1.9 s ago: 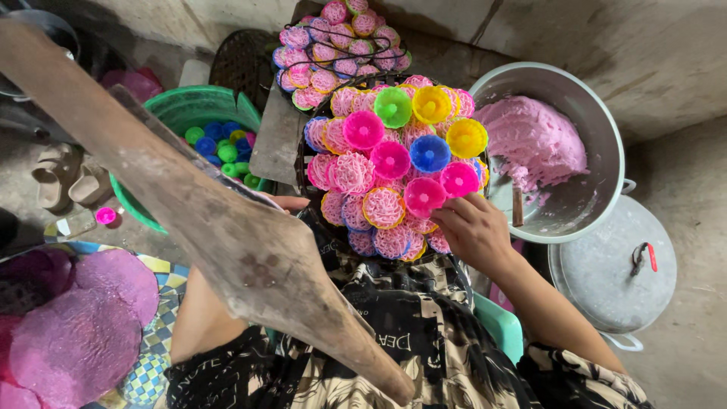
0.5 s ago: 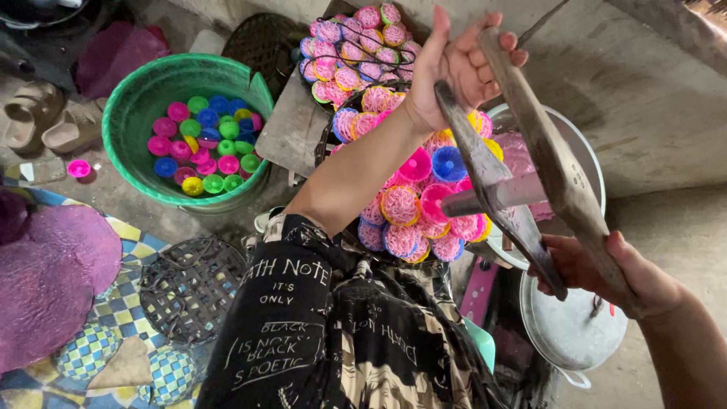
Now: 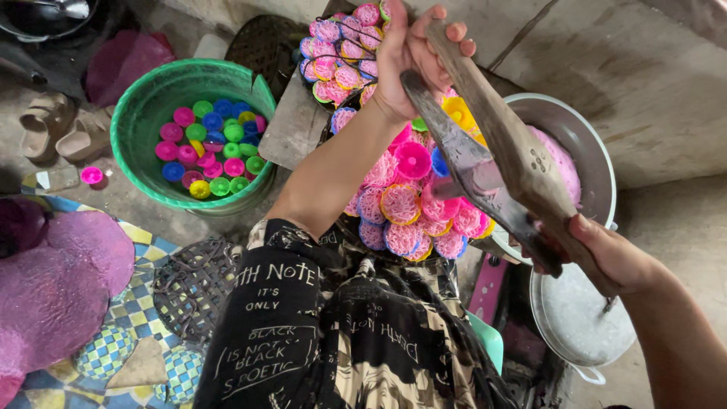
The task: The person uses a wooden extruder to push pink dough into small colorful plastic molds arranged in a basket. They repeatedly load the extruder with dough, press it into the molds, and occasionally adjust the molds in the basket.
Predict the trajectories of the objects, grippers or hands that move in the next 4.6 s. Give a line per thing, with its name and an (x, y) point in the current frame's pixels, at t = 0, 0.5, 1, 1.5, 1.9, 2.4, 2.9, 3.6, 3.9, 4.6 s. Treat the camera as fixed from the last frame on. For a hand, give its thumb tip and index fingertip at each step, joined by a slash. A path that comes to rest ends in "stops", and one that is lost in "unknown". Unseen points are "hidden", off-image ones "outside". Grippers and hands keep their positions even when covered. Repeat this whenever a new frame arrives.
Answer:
wooden extruder handle with white plunger: (528, 168) (512, 183) (510, 198) (499, 124) (472, 135) (470, 140) (462, 141) (527, 94) (573, 188) (666, 256)
dark extruder handle with metal barrel: (475, 176) (465, 192) (467, 204) (462, 142) (443, 148) (449, 156) (444, 155) (489, 148) (527, 187) (440, 165)
left hand: (391, 6)/(438, 15) (387, 26)/(425, 43) (392, 22)/(429, 54) outside outside outside/(396, 4) outside/(389, 13) (476, 153)/(474, 129) (506, 230)/(521, 214) (450, 190)/(479, 141)
right hand: (579, 218)/(530, 230) (559, 238)/(527, 240) (561, 259)/(524, 251) (552, 173)/(511, 210) (520, 169)/(502, 208) (520, 178)/(512, 210) (509, 186)/(501, 208) (540, 171)/(538, 142) (558, 207)/(625, 167) outside

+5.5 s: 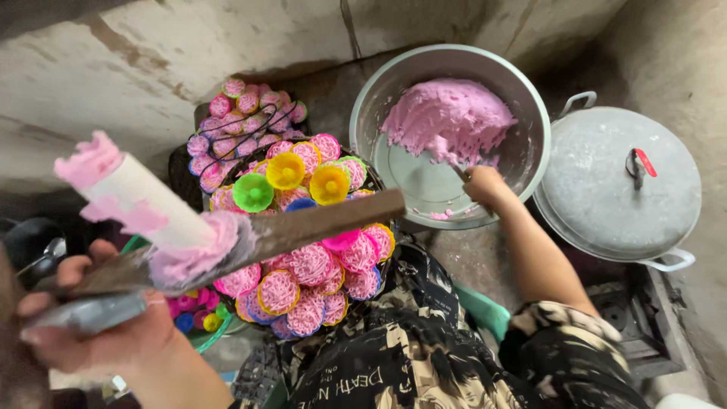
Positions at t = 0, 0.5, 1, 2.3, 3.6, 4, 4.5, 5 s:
wooden extruder handle with white plunger: (199, 252) (181, 271) (203, 254) (442, 232) (453, 260) (429, 232) (430, 237) (452, 219)
dark extruder handle with metal barrel: (14, 324) (28, 348) outside (456, 163) (415, 139) (431, 150) (440, 163) (449, 143)
wooden spatula: (463, 174) (493, 134) (452, 151) (591, 144) (626, 135) (673, 148) (568, 192) (501, 152)
left hand: (43, 332)/(55, 309) (12, 369)/(26, 336) (35, 342)/(47, 320) (449, 181)/(437, 162) (414, 154)/(411, 137) (425, 166)/(415, 150) (436, 181)/(424, 166) (443, 146)/(443, 120)
right hand: (466, 185)/(465, 179) (484, 130)/(482, 130) (452, 152)/(448, 150) (529, 165)/(513, 134) (588, 144)/(614, 116) (632, 168)/(654, 126) (497, 201)/(497, 185) (518, 167)/(517, 152)

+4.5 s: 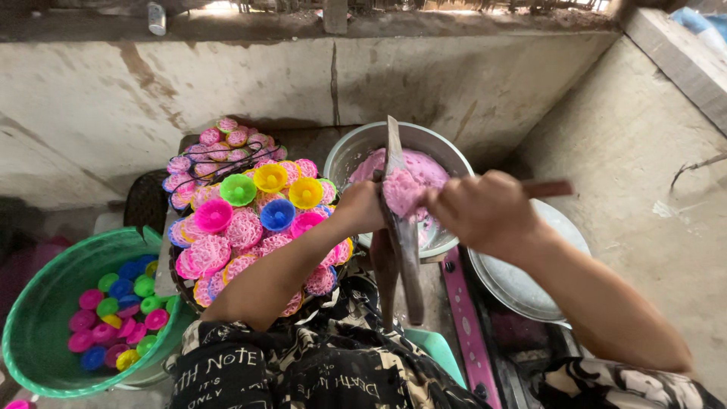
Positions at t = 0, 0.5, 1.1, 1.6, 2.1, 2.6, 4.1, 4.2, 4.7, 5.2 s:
wooden extruder handle with white plunger: (384, 261) (404, 247) (385, 233) (375, 230) (379, 241) (379, 240) (298, 140) (315, 126) (280, 138) (268, 156)
dark extruder handle with metal barrel: (398, 199) (406, 183) (383, 163) (372, 158) (357, 156) (289, 149) (233, 210) (241, 221) (258, 180) (251, 189)
wooden spatula: (483, 193) (441, 180) (451, 198) (438, 206) (451, 204) hidden (401, 235) stops
left hand: (393, 212)/(385, 201) (401, 184)/(402, 165) (377, 176)/(374, 161) (367, 172)/(364, 158) (362, 167)/(366, 155) (331, 187)/(333, 158) (133, 148)/(165, 58) (117, 112)/(130, 0) (126, 98)/(155, 65) (92, 124)/(117, 103)
right hand: (438, 201)/(438, 190) (454, 195)/(454, 184) (445, 201)/(455, 193) (438, 215)/(447, 204) (458, 213)/(458, 204) (403, 240)/(360, 247) (353, 203)/(307, 227) (371, 195)/(319, 243) (349, 158)/(334, 201) (344, 173)/(343, 192)

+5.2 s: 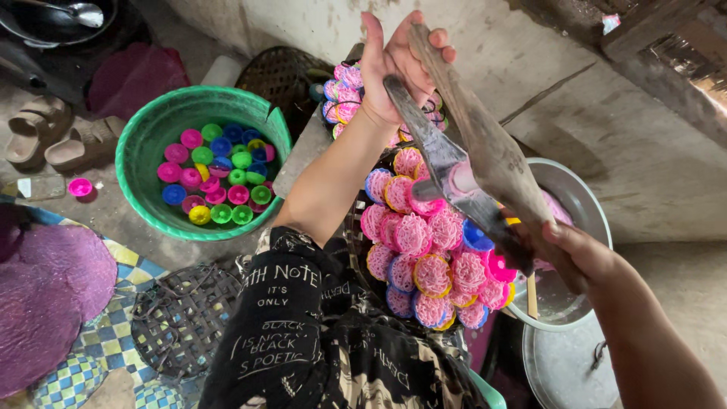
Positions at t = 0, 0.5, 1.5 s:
wooden extruder handle with white plunger: (500, 165) (500, 175) (547, 167)
dark extruder handle with metal barrel: (454, 180) (463, 188) (504, 172)
left hand: (365, 19)/(417, 22) (378, 32)/(424, 39) outside/(523, 1)
right hand: (550, 226)/(510, 224) (544, 242)/(513, 222) (578, 211)/(531, 222)

